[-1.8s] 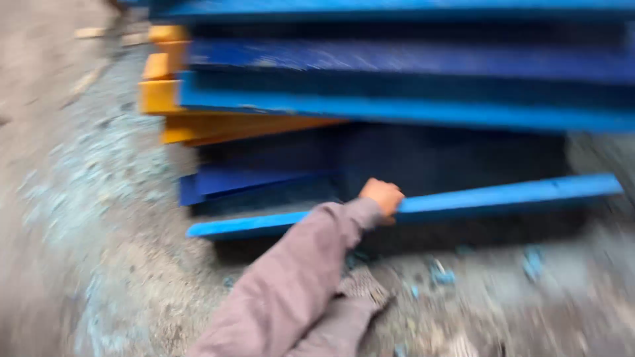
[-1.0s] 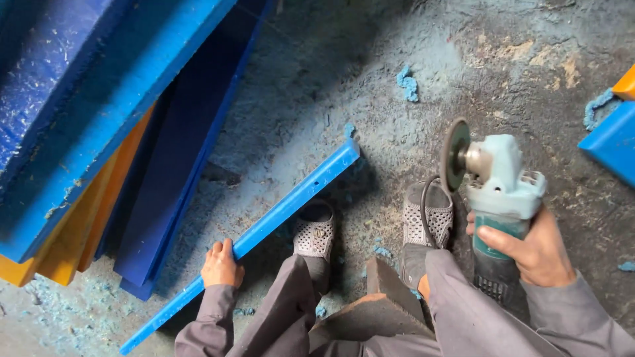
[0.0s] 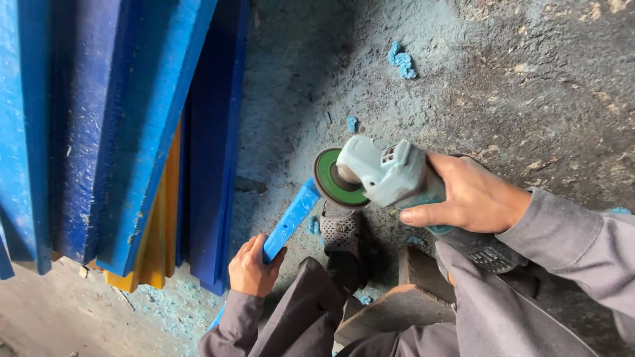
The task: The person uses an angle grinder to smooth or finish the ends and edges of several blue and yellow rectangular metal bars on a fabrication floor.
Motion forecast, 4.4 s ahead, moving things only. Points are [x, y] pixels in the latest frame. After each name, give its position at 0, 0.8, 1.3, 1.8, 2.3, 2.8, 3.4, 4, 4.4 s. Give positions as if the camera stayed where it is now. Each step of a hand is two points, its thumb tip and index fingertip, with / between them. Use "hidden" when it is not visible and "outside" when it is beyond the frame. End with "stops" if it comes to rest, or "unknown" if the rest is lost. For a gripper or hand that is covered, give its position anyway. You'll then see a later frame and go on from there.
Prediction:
light blue rectangular bar: [277, 241] [271, 243] [271, 252] [267, 252] [270, 255] [298, 211] [319, 166] [311, 175] [311, 175]
teal angle grinder with green disc: [417, 190] [411, 184] [408, 165] [401, 176] [402, 181] [525, 181] [509, 132] [447, 102] [531, 48]
left hand: [285, 249]/[269, 245] [278, 254]/[261, 249] [275, 264]/[258, 263] [275, 263]/[256, 259] [277, 267]/[259, 263] [310, 222]/[294, 214] [328, 172]/[312, 156] [318, 183]/[303, 180] [319, 182]/[305, 177]
right hand: [405, 218]/[398, 162] [405, 214]/[397, 164] [396, 193]/[396, 142] [391, 212]/[386, 157] [398, 217]/[388, 155] [509, 205]/[505, 153] [484, 165]/[527, 101] [439, 134]/[471, 79] [495, 91]/[569, 20]

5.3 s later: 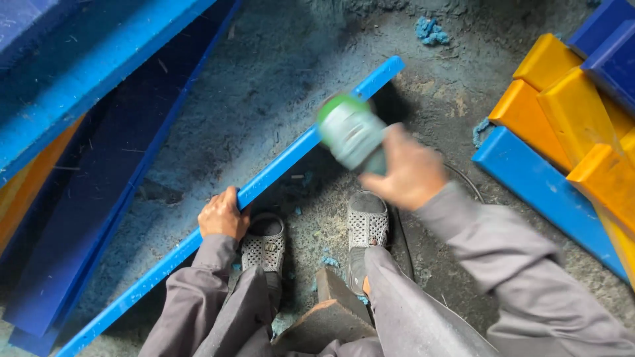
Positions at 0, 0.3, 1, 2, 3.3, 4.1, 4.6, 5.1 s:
light blue rectangular bar: [245, 196] [245, 195] [244, 194] [247, 192] [257, 174] [275, 172] [310, 154] [301, 132]
teal angle grinder with green disc: [369, 154] [351, 149] [331, 173] [344, 163] outside outside outside [537, 68]
left hand: [247, 206]/[235, 198] [248, 205]/[235, 197] [249, 204]/[234, 198] [250, 204]/[235, 200] [237, 215]/[223, 196] [251, 209]/[240, 199] [273, 198]/[261, 185] [201, 246]/[189, 240]
right hand: [365, 172]/[390, 134] [353, 172]/[369, 132] [336, 190]/[345, 149] [343, 181]/[360, 141] outside outside outside [504, 101]/[542, 55]

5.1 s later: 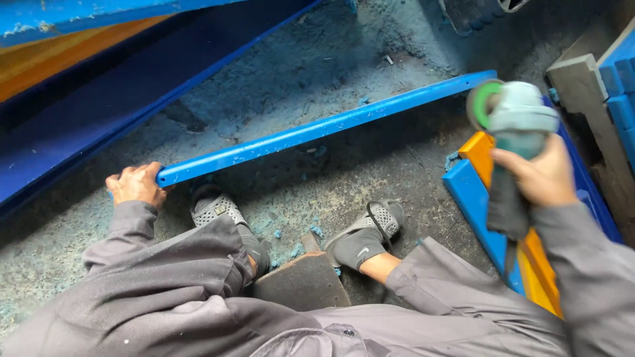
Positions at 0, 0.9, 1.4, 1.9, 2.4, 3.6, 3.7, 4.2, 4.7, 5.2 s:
light blue rectangular bar: [317, 130] [279, 146] [284, 143] [286, 149] [290, 146] [297, 142] [297, 143] [304, 148] [280, 167] [266, 166]
teal angle grinder with green disc: [518, 144] [331, 164] [236, 192] [383, 156] [443, 141] [396, 153] [430, 143] [399, 156] [253, 205] [274, 200]
left hand: [167, 185]/[160, 172] [157, 196]/[154, 182] [159, 195]/[156, 184] [165, 199]/[161, 186] [159, 191]/[157, 181] [163, 189]/[160, 180] [164, 189]/[162, 180] [154, 192]/[153, 174] [162, 205]/[150, 186] [150, 207]/[148, 188]
right hand: [495, 155]/[520, 139] [318, 181]/[340, 155] [234, 211]/[244, 177] [367, 169]/[392, 147] [422, 151]/[454, 136] [380, 166]/[406, 143] [411, 156]/[440, 137] [381, 168]/[409, 148] [246, 224]/[255, 186] [265, 220]/[272, 183]

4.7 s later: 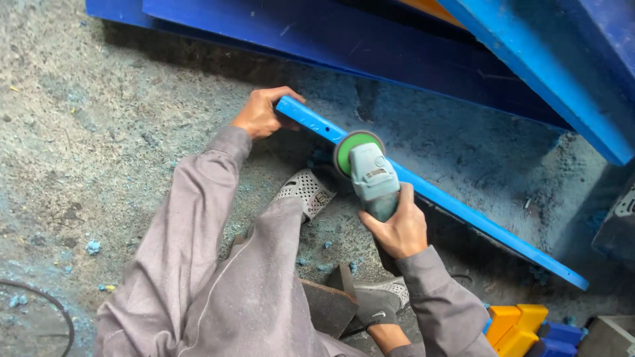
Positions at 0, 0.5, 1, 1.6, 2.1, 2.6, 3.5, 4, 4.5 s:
light blue rectangular bar: [422, 188] [422, 182] [417, 186] [402, 183] [392, 170] [406, 174] [453, 191] [451, 224] [482, 266]
teal angle grinder with green disc: [381, 202] [404, 215] [401, 216] [342, 179] [320, 164] [317, 156] [558, 344] outside outside
left hand: [296, 125]/[303, 103] [286, 118]/[304, 104] [286, 123]/[299, 108] [292, 131]/[297, 107] [293, 122]/[297, 103] [292, 124]/[296, 102] [303, 123]/[309, 99] [347, 184]/[374, 174] [444, 259]/[455, 237]
right hand: [362, 212]/[396, 188] [381, 223]/[414, 199] [377, 223]/[410, 200] [321, 194]/[353, 165] [303, 182]/[334, 151] [302, 174]/[337, 146] [537, 341]/[558, 321] outside outside

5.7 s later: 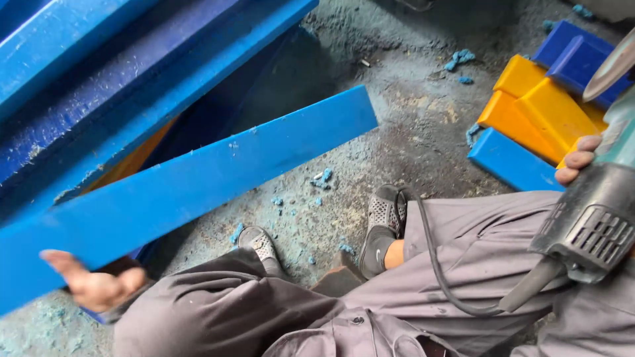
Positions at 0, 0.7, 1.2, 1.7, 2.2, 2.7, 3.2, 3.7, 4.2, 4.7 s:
light blue rectangular bar: [179, 190] [212, 254] [227, 243] [251, 205] [235, 209] [238, 205] [239, 210] [231, 208] stops
teal angle grinder with green disc: [607, 178] hidden hidden hidden [397, 135] [401, 135] [390, 130] [391, 132] [388, 130] [395, 137]
left hand: [94, 260]/[80, 248] [184, 281]/[195, 281] [257, 216]/[241, 195] [241, 223]/[231, 207] [229, 220]/[216, 211] [225, 226]/[214, 213] [229, 230]/[217, 217] [225, 230]/[211, 219] [222, 229]/[208, 217] [221, 226]/[204, 216]

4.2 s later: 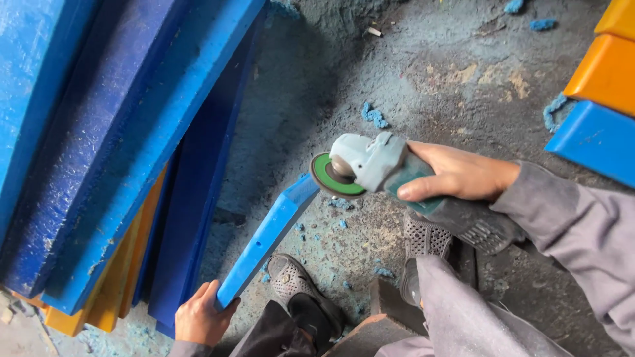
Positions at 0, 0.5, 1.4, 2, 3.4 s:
light blue rectangular bar: [243, 272] [239, 272] [255, 245] [247, 272] [259, 258]
teal angle grinder with green disc: [409, 181] [423, 184] [448, 196] [436, 265] [428, 136]
left hand: [237, 301]/[220, 292] [235, 299]/[215, 293] [249, 273]/[237, 256] [283, 232]/[267, 218] [261, 265]/[247, 260]
right hand: [407, 194]/[384, 159] [414, 194]/[393, 162] [437, 209]/[425, 169] [418, 280]/[426, 225] [401, 163]/[443, 118]

